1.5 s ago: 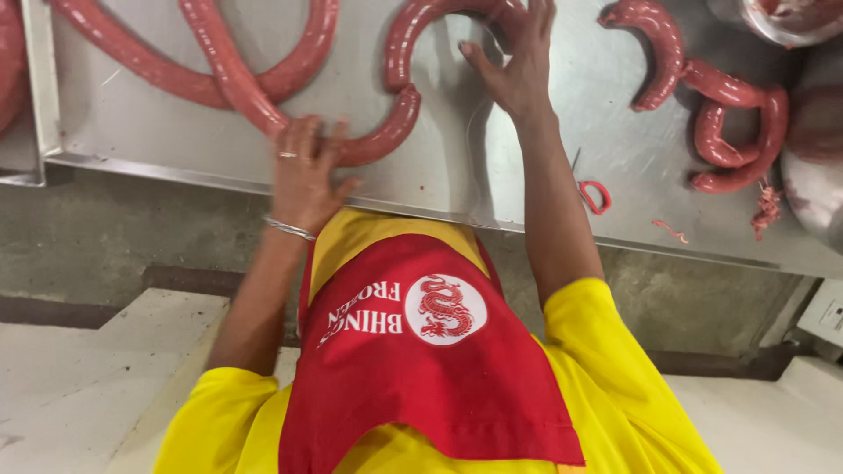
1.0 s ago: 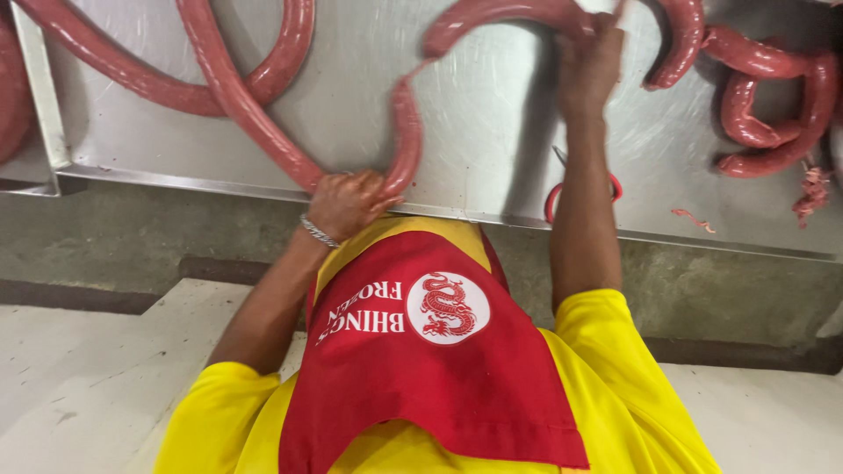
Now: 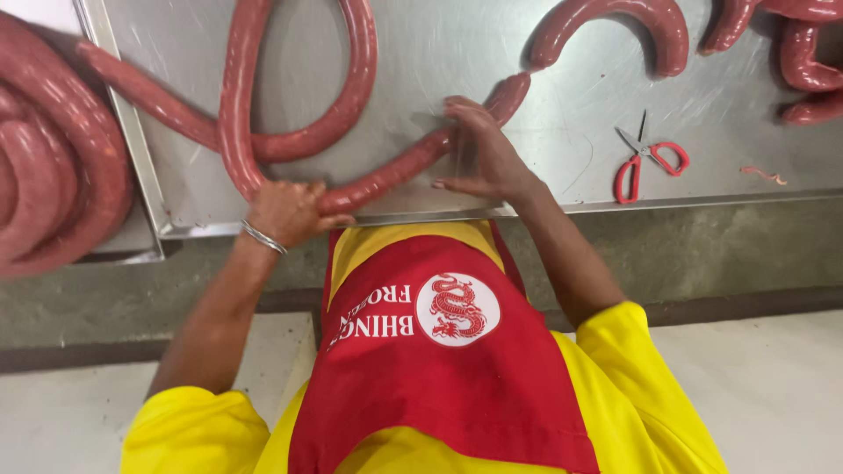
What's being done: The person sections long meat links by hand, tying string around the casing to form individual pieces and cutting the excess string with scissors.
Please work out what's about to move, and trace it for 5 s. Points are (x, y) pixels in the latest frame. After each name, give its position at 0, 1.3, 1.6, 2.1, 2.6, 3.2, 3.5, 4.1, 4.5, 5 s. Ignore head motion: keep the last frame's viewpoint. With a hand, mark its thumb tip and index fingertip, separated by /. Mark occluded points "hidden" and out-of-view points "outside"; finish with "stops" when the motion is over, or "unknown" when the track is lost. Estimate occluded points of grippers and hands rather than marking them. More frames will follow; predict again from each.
long red sausage rope: (237, 138) (230, 117) (197, 116) (212, 133) (220, 117) (246, 92) (232, 102) (207, 102) (198, 105) (192, 112)
pair of tied sausage links: hidden (535, 58) (501, 54) (458, 60) (467, 49) (470, 43) (458, 43) (436, 36) (428, 32) (426, 32)
thin white string: (580, 147) hidden hidden hidden hidden (445, 125) (416, 120) (339, 89) (319, 138) (316, 148)
left hand: (348, 221)/(308, 196) (394, 186)/(386, 155) (393, 164)/(379, 157) (336, 128)/(353, 150) (346, 120)/(368, 152) (320, 60)/(339, 75) (309, 90)/(337, 113) (288, 112)/(317, 135) (287, 128)/(312, 139) (290, 124)/(307, 152)
right hand: (441, 182)/(451, 112) (689, 142)/(732, 87) (624, 112)/(672, 65) (575, 14)/outside (406, 193)/(393, 163) (372, 169)/(356, 165) (326, 161)/(332, 158) (343, 129)/(364, 112) (347, 151)/(355, 135) (367, 167)/(367, 177)

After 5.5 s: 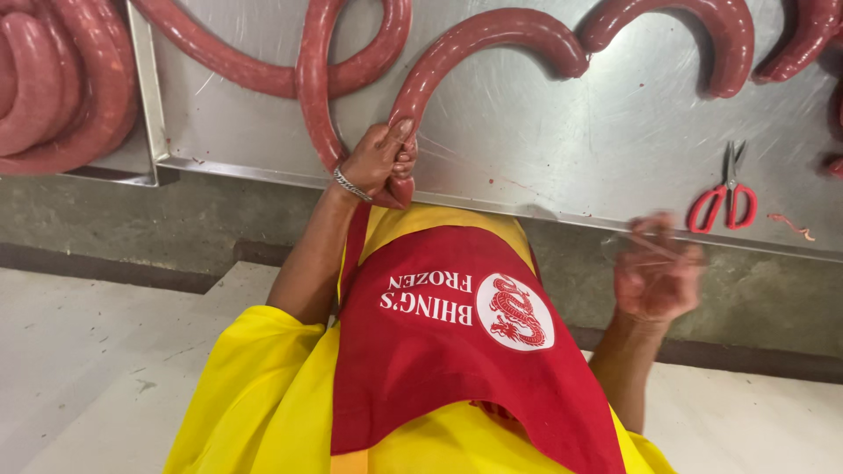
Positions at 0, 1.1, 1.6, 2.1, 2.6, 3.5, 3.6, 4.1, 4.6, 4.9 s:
long red sausage rope: (312, 79) (354, 48) (355, 63) (345, 73) (326, 73) (333, 62) (334, 58) (308, 62) (297, 57) (325, 61)
pair of tied sausage links: (584, 53) (607, 57) (598, 52) (583, 69) (566, 75) (572, 57) (567, 65) (553, 59) (541, 49) (561, 61)
thin white string: (527, 195) (501, 179) (433, 170) (520, 211) (562, 289) (470, 121) (424, 147) (477, 160) (598, 238) (438, 160)
left hand: (406, 121)/(404, 151) (430, 149)/(433, 159) (423, 165)/(427, 172) (413, 147)/(409, 159) (391, 135)/(391, 144) (424, 163)/(431, 179) (416, 158)/(425, 173) (405, 104)/(421, 119) (415, 137)/(415, 127) (422, 138)/(422, 131)
right hand: (649, 260)/(639, 252) (710, 187)/(739, 158) (453, 175)/(435, 152) (680, 273)/(651, 261) (648, 353)/(646, 350) (529, 98)/(544, 24) (443, 159)/(422, 89) (526, 212)/(523, 188) (670, 253)/(706, 245) (489, 191)/(492, 173)

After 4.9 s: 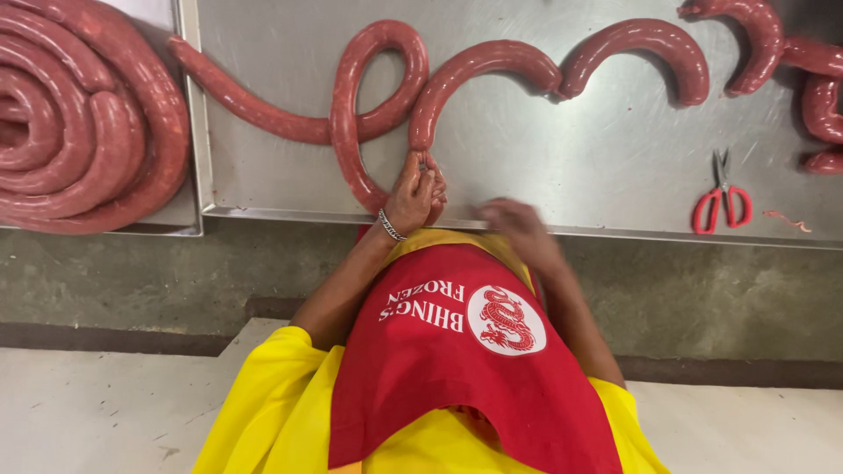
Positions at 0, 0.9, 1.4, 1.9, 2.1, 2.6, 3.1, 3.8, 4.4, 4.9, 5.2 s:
long red sausage rope: (344, 112) (328, 65) (310, 81) (312, 124) (316, 127) (328, 128) (333, 122) (383, 70) (351, 77) (377, 65) (435, 55)
pair of tied sausage links: (560, 92) (539, 93) (521, 103) (538, 95) (540, 94) (547, 103) (555, 102) (622, 113) outside hidden hidden
red-handled scissors: (723, 195) (723, 195) (690, 208) (639, 198) (506, 217) (445, 213) (506, 199) (718, 202) stops
thin white string: (454, 191) (611, 276) (474, 217) (495, 204) (442, 201) (414, 184) hidden hidden (489, 196) (508, 205) (520, 210)
left hand: (437, 172)/(436, 166) (439, 167)/(442, 159) (378, 164)/(385, 158) (405, 179)/(417, 179) (411, 183)/(423, 182) (408, 190)/(419, 191) (413, 195)/(422, 206) (463, 179)/(472, 181) (469, 178)/(478, 176) (492, 182)/(502, 182) (557, 190)/(566, 192)
right hand: (507, 216)/(507, 199) (655, 272)/(646, 277) (657, 239)/(675, 235) (625, 215)/(630, 202) (526, 240)/(517, 224) (460, 243)/(457, 224) (508, 220)/(515, 200) (591, 145)/(608, 138) outside unknown

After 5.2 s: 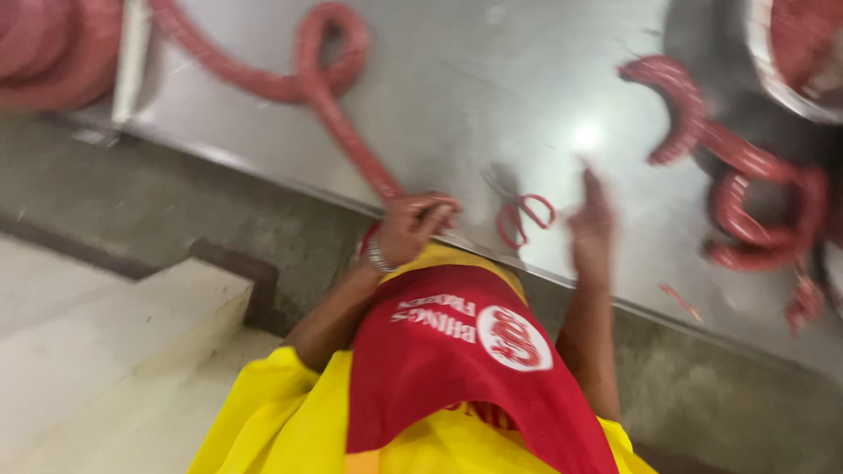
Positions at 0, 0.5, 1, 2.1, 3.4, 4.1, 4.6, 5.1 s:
long red sausage rope: (314, 79) (186, 146) (213, 147) (176, 157) (232, 140) (227, 152) (184, 146) (167, 149)
red-handled scissors: (516, 211) (516, 211) (516, 211) (516, 211) (516, 211) (475, 225) (386, 231) (357, 192)
thin white string: (416, 227) (434, 236) (449, 248) (430, 238) (457, 258) (397, 169) (364, 149) (371, 153)
left hand: (443, 207)/(454, 209) (368, 214)/(380, 216) (384, 207)/(389, 215) (370, 222)/(380, 227) (393, 215)/(396, 229) (416, 147)/(424, 148) (388, 112)/(395, 116) (393, 126)/(399, 128)
right hand: (576, 215)/(600, 169) (639, 274)/(630, 279) (499, 274)/(507, 290) (482, 257)/(480, 263) (522, 284)/(526, 294) (492, 232)/(501, 217) (412, 256)/(436, 227) (384, 223)/(420, 212)

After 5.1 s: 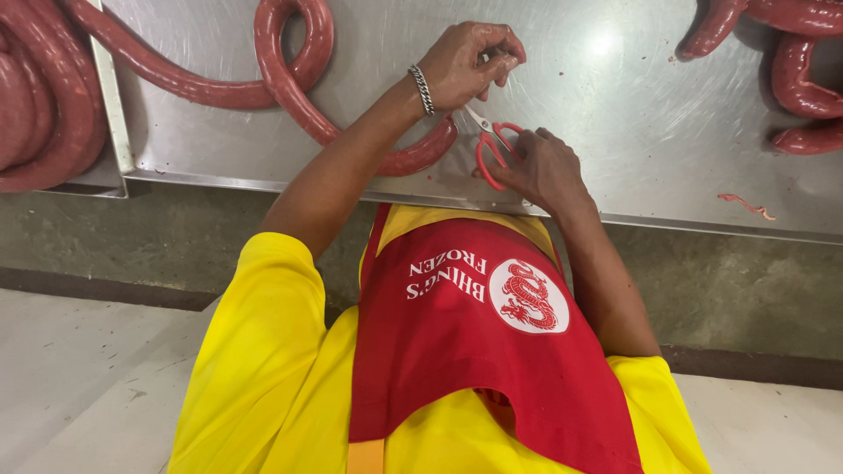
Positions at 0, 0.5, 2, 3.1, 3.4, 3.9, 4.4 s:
long red sausage rope: (279, 82) (297, 73) (299, 85) (299, 85) (299, 85) (330, 73) (379, 109)
red-handled scissors: (491, 138) (515, 175) (741, 135) stops
thin white string: (481, 92) (551, 102) (522, 180) (488, 169) (521, 167) hidden hidden
left hand: (514, 59)/(518, 63) (564, 104)/(572, 107) (513, 193)/(511, 189) (474, 157)/(477, 167) (489, 176)/(493, 173) (351, 113)/(320, 65) (289, 157)/(295, 141)
right hand: (482, 175)/(521, 165) (511, 200)/(540, 191) (533, 184)/(531, 174) (502, 177)/(504, 175) (542, 163)/(563, 107) (438, 178)/(424, 121) (790, 88)/(716, 40)

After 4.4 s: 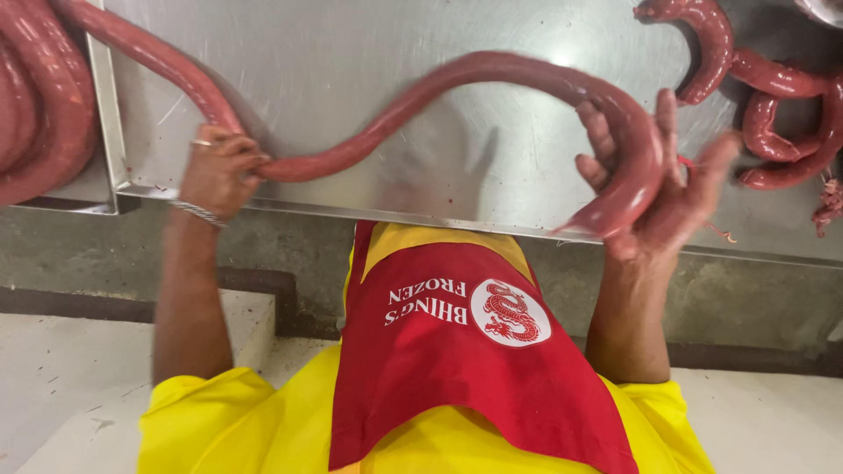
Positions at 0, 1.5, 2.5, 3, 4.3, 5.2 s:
long red sausage rope: (369, 138) (328, 202) (356, 183) (318, 194) (337, 190) (347, 180)
thin white string: hidden (475, 144) (452, 152) hidden (496, 139) (370, 136)
left hand: (259, 174)/(266, 158) (396, 210)/(370, 187) (431, 193)/(409, 178) (446, 183)/(433, 136) (376, 113)/(396, 141) (321, 87)/(352, 111)
right hand: (725, 139)/(663, 91) (466, 136)/(476, 114) (448, 186)/(449, 142) (700, 201)/(689, 182) (445, 174)/(426, 150) (358, 175)/(366, 175)

